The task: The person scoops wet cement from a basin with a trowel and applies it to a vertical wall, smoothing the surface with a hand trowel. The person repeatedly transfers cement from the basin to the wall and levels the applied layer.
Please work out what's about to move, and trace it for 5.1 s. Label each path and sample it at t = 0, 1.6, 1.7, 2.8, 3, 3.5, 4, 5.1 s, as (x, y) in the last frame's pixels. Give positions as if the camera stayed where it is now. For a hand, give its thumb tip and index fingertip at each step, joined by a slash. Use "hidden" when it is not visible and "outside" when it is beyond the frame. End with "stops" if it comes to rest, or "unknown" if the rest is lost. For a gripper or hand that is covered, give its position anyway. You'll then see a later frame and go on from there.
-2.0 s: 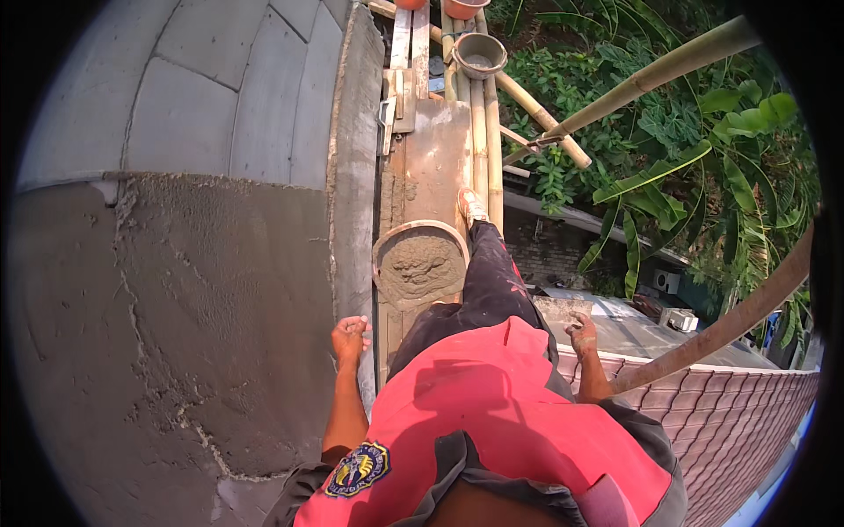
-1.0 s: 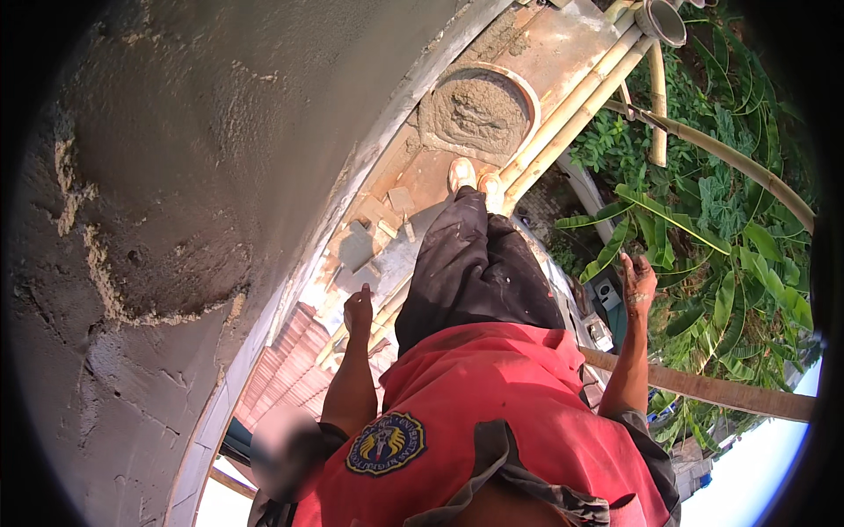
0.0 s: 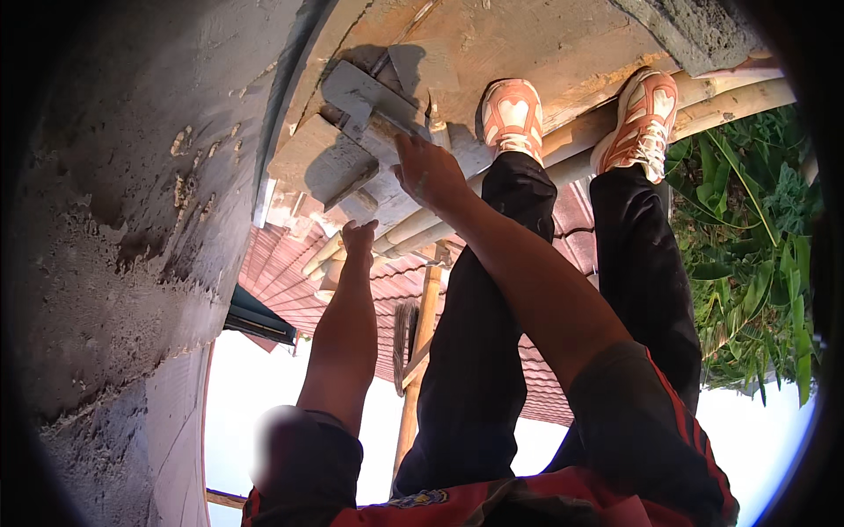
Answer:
steel plastering trowel: (373, 111) hidden hidden hidden hidden outside hidden hidden
square mortar board (hawk): (323, 161) outside outside outside outside outside outside outside
left hand: (379, 220)/(357, 220) (560, 49)/(542, 33) (562, 50)/(547, 32) outside outside outside outside outside
right hand: (395, 164)/(401, 147) (698, 49)/(712, 43) (694, 53)/(711, 47) unknown

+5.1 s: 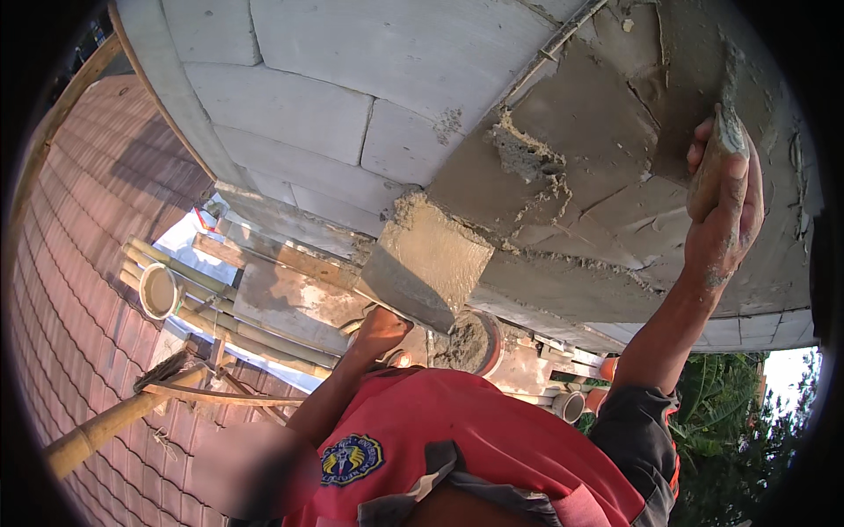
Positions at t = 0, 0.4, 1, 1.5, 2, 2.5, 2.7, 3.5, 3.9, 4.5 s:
steel plastering trowel: (712, 112) (458, 255) (501, 230) (515, 188) (462, 201) (476, 324) (483, 340) (451, 360) (494, 383) (495, 345)
square mortar board (hawk): (425, 263) (401, 278) (384, 282) (350, 295) (322, 301) (344, 319) (373, 332) (411, 335) (440, 352) (465, 313)
left hand: (400, 325)/(405, 306) (394, 328)/(393, 316) (373, 338)/(373, 324) (344, 350)/(343, 347) (326, 355)/(323, 353) (329, 365)/(327, 364) (351, 358)/(349, 357) (391, 343)/(391, 339) (423, 361)/(427, 359) (447, 357)/(450, 351)
right hand: (704, 145)/(683, 118) (448, 288)/(467, 254) (495, 277)/(513, 244) (500, 234)/(524, 201) (465, 245)/(474, 221) (481, 326)/(473, 339) (486, 347)/(475, 357) (445, 359)/(443, 372) (484, 384)/(485, 389) (487, 373)/(499, 354)

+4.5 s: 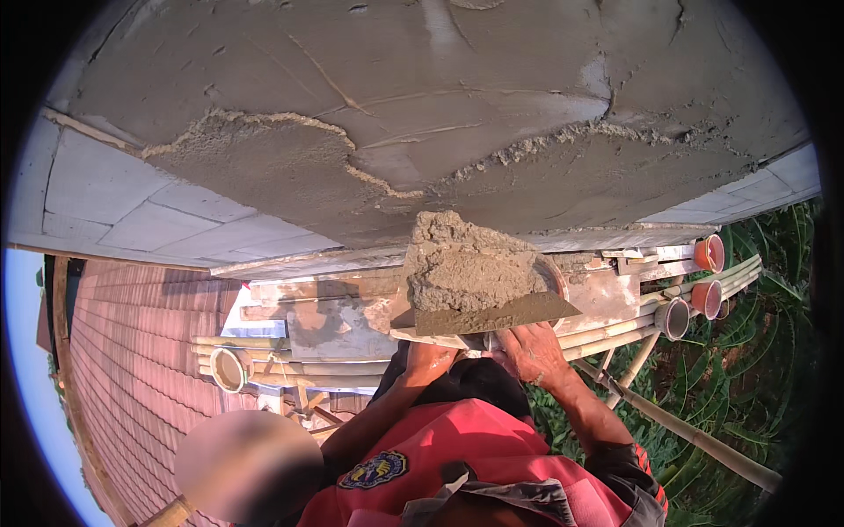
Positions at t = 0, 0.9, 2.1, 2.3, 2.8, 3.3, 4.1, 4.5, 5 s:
steel plastering trowel: (491, 316) (430, 131) (474, 209) (512, 169) (582, 269) (511, 342) (534, 316) (589, 332) (420, 308)
square mortar board (hawk): (462, 283) (433, 263) (412, 309) (426, 306) (446, 325) (465, 306) (498, 304) (496, 320) (402, 249)
left hand: (456, 343)/(458, 334) (442, 326)/(439, 307) (416, 363)/(418, 347) (426, 358)/(430, 338) (433, 368)/(435, 364) (448, 329)/(442, 330) (475, 321)/(479, 316) (471, 348)/(478, 340) (405, 357)/(404, 327)
right hand: (492, 355)/(499, 326) (448, 206)/(469, 137) (458, 247)/(474, 207) (523, 225)/(532, 183) (618, 287)/(588, 285) (507, 342)/(508, 349) (514, 323)/(529, 324) (576, 351)/(587, 346) (447, 374)/(445, 317)

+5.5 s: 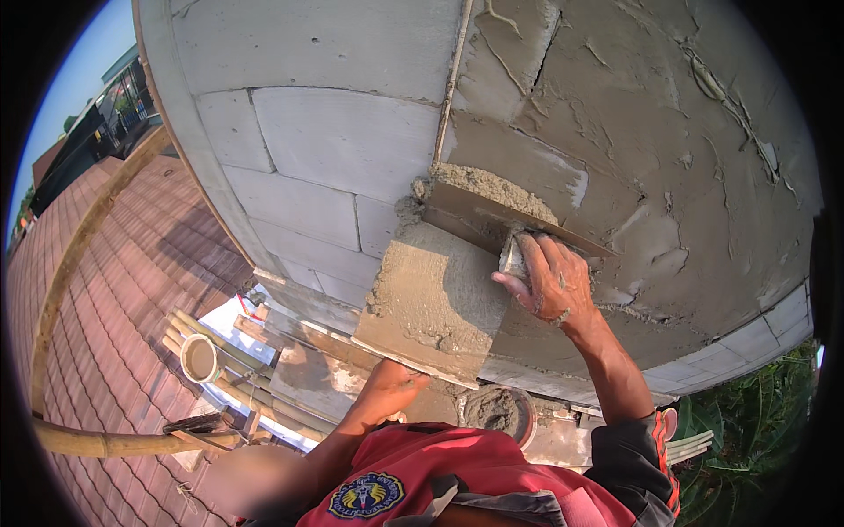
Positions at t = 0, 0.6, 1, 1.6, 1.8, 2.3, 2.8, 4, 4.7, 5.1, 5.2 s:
steel plastering trowel: (514, 224) (491, 90) outside (482, 230) (537, 282) (565, 64) (688, 297) (489, 449) (502, 451) (512, 439) (526, 426)
square mortar board (hawk): (435, 300) (443, 289) (441, 293) (442, 331) (436, 333) (456, 339) (465, 382) (454, 423) (459, 433) (484, 428) (497, 413)
left hand: (425, 380)/(433, 361) (429, 374)/(440, 355) (424, 372)/(435, 350) (429, 394)/(437, 375) (425, 399)/(431, 386) (436, 404)/(442, 390) (431, 424)/(442, 408) (438, 428)/(437, 423) (441, 439)/(445, 437) (452, 456)/(458, 450) (470, 447)/(476, 438)
right hand: (499, 278)/(524, 237) (491, 156)/(528, 121) outside/(530, 3) (488, 276)/(512, 246) (515, 319)/(532, 287) (584, 113)/(598, 128) (699, 342)/(674, 313) (482, 437)/(485, 447) (487, 455)/(498, 458) (498, 450)/(514, 444) (513, 438)/(530, 431)

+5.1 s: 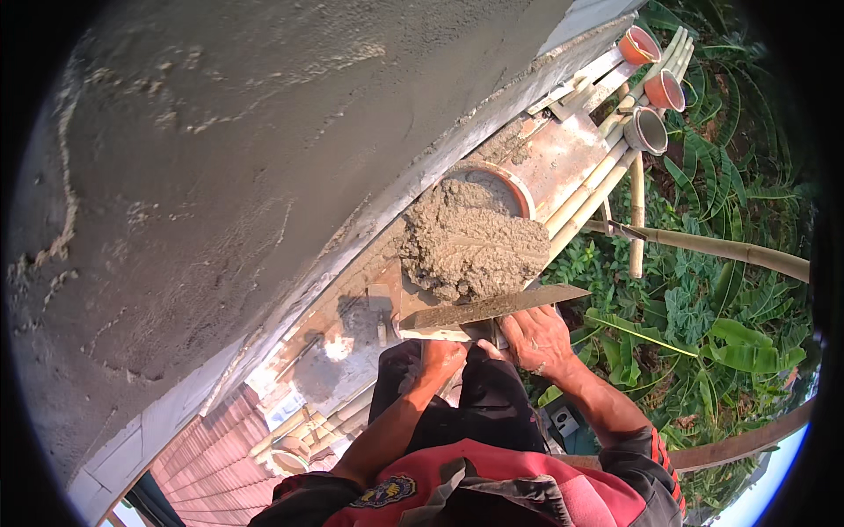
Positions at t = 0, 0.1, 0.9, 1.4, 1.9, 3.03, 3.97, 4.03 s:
steel plastering trowel: (491, 308) (479, 318) hidden hidden hidden outside (110, 353) (130, 355)
square mortar board (hawk): (462, 274) (443, 273) (233, 366) (243, 365) (248, 358) (348, 339) (322, 378) (323, 380)
left hand: (462, 345)/(463, 330) (459, 347)/(454, 330) (339, 462)/(327, 425) (343, 470)/(339, 431) (332, 453)/(317, 411) (377, 403)/(375, 379) (374, 428)/(366, 407) (372, 429)/(364, 409)

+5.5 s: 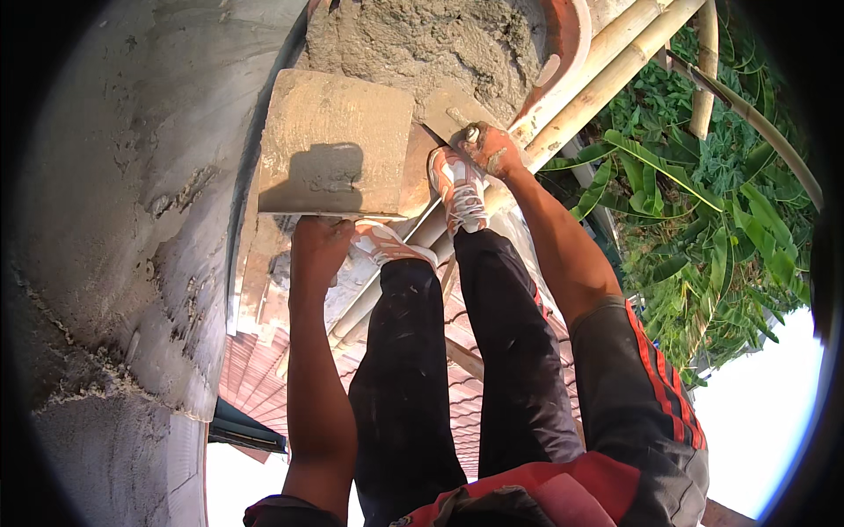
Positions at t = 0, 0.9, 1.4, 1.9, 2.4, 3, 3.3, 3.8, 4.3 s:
steel plastering trowel: (458, 124) (523, 22) (505, 186) hidden hidden hidden hidden hidden hidden
square mortar board (hawk): (336, 145) (399, 98) (392, 125) hidden hidden hidden hidden outside outside
left hand: (352, 224)/(342, 216) (403, 153)/(395, 142) (403, 195)/(399, 181) outside unknown
right hand: (457, 145)/(467, 134) (477, 36)/(499, 25) (484, 262)/(522, 207) unknown

